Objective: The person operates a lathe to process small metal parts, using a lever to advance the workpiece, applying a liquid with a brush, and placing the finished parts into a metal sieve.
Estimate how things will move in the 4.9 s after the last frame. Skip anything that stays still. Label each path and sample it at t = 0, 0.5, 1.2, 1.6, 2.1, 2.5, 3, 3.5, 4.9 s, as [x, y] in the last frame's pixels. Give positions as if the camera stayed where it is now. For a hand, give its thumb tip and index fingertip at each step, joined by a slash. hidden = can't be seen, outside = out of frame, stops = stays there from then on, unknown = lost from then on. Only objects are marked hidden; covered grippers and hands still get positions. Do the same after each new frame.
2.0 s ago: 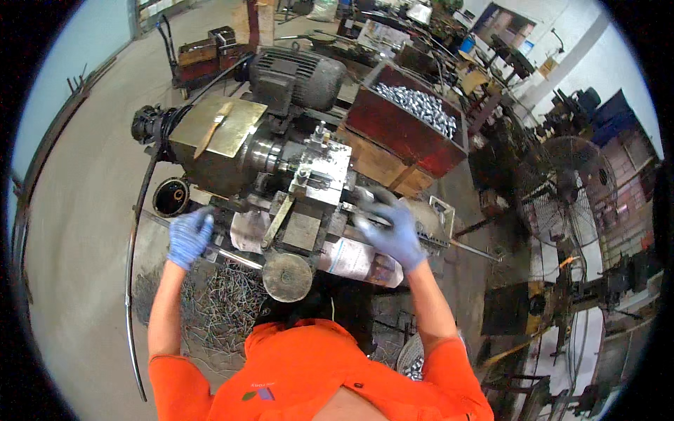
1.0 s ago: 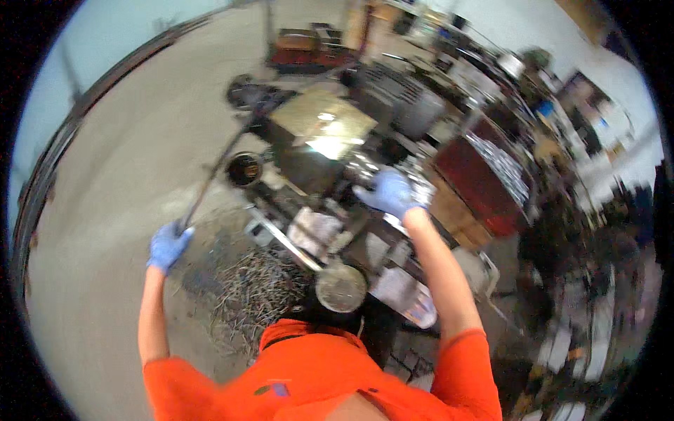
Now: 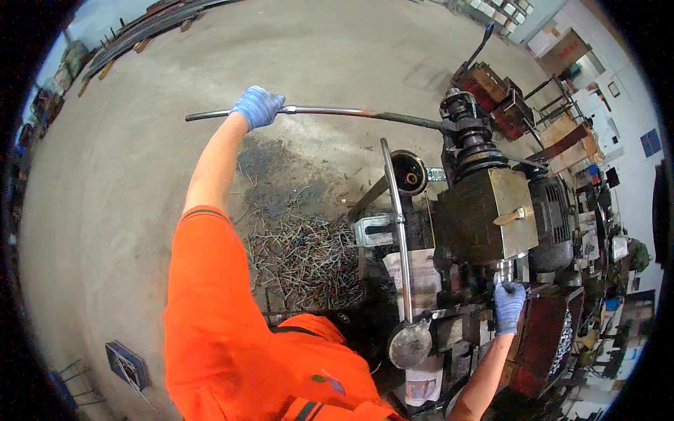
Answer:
long curved steel lever: [337, 112] [322, 136] [318, 140] [317, 140] [315, 141] [347, 112] [367, 127] [376, 142] [376, 142]
left hand: [272, 110]/[271, 107] [288, 141]/[283, 140] [309, 144]/[303, 144] [308, 145]/[305, 144] [308, 144]/[305, 144] [293, 115]/[291, 112] [343, 122]/[340, 115] [364, 214]/[362, 209] [392, 167]/[380, 175]
right hand: [497, 277]/[500, 286] [499, 273]/[506, 279] [503, 279]/[500, 282] [509, 278]/[505, 273] [511, 280]/[506, 279] [506, 293]/[509, 297] [478, 415]/[478, 416] outside outside

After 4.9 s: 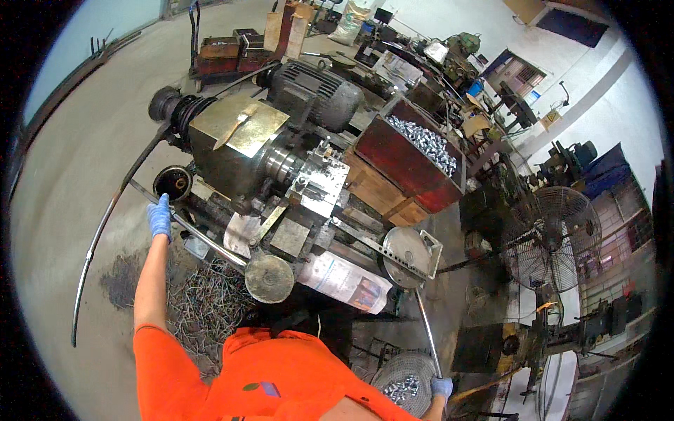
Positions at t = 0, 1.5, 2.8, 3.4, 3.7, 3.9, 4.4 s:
right hand: [434, 375]/[441, 381] [429, 381]/[437, 386] [425, 385]/[433, 390] [423, 387]/[431, 392] [421, 388]/[429, 392] stops

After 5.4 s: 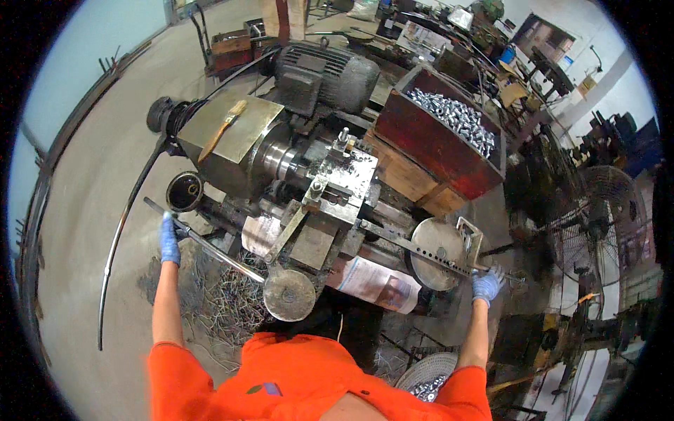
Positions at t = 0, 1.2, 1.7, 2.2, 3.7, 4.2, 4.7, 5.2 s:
long curved steel lever: [124, 216] [124, 216] [146, 213] [141, 223] [126, 255] stops
wooden-handled brush: [222, 129] [222, 129] [222, 129] [222, 129] [246, 166] [299, 187] [233, 132] hidden
small shiny metal part: [300, 172] [300, 172] [298, 165] [318, 165] [417, 299] [430, 308] [432, 318] [472, 361]
left hand: [168, 217]/[176, 221] [155, 225]/[154, 219] [142, 258]/[136, 268] [145, 257]/[132, 251] [247, 180]/[246, 169] [297, 200]/[297, 190] [227, 153]/[224, 139] [164, 132]/[165, 121]
right hand: [476, 272]/[495, 264] [361, 201]/[372, 191] [281, 181]/[302, 172] [314, 166]/[341, 168] [406, 294]/[410, 290] [416, 303]/[421, 299] [420, 315]/[427, 312] [467, 359]/[466, 364]

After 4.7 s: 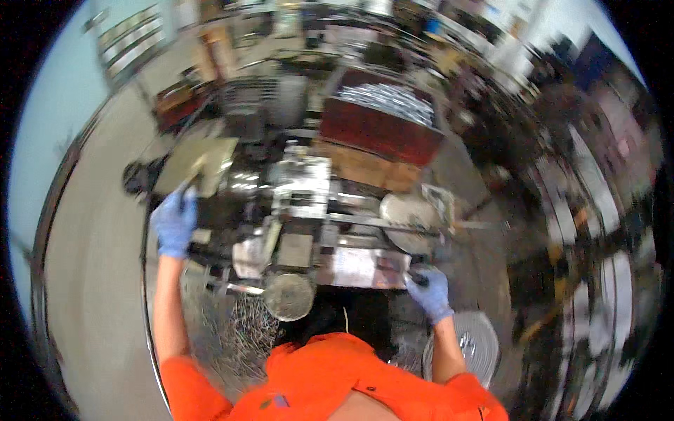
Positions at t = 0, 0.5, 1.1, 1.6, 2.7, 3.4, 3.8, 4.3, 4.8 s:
long curved steel lever: [144, 274] [144, 274] [144, 274] [144, 274] [144, 274] [126, 303] [99, 287] [109, 293] [109, 293]
small shiny metal part: [417, 278] [483, 308] hidden hidden hidden hidden hidden hidden hidden
small shiny metal part: hidden hidden hidden [383, 269] [260, 191] stops
left hand: [193, 194]/[188, 184] [139, 194]/[137, 186] [135, 225]/[135, 226] [310, 257]/[309, 255] [136, 304]/[128, 299] [151, 334]/[147, 336] [111, 314]/[109, 311] [218, 291]/[210, 288] [177, 285]/[173, 282]
right hand: [404, 278]/[411, 275] [476, 308]/[478, 314] [459, 321]/[466, 326] [378, 289]/[383, 281] [253, 207]/[268, 191] [246, 210]/[261, 196] [249, 209]/[268, 198] [369, 212]/[375, 204] [465, 229]/[473, 215]

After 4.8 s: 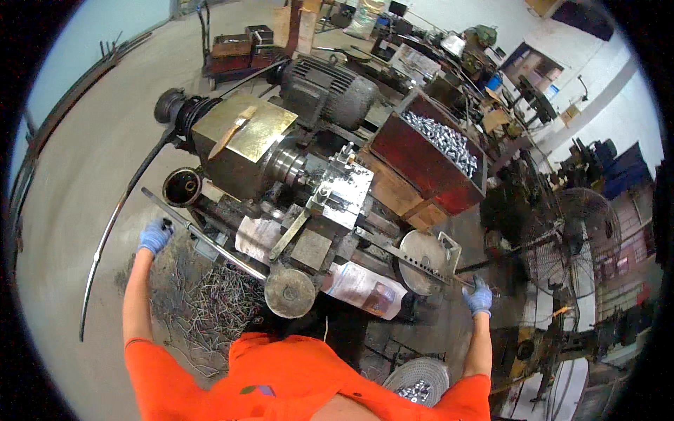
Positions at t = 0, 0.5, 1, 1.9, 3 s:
steel feed lever with wheel: [469, 284] [468, 328] [444, 340] [439, 348] [433, 349]
left hand: [174, 227]/[170, 222] [203, 199]/[198, 196] [200, 196]/[194, 194] [200, 194]/[192, 190] [196, 194]/[190, 191]
right hand: [465, 289]/[477, 279] [453, 319]/[462, 319] [449, 382]/[454, 389] [444, 387]/[448, 392] [436, 392]/[444, 396]

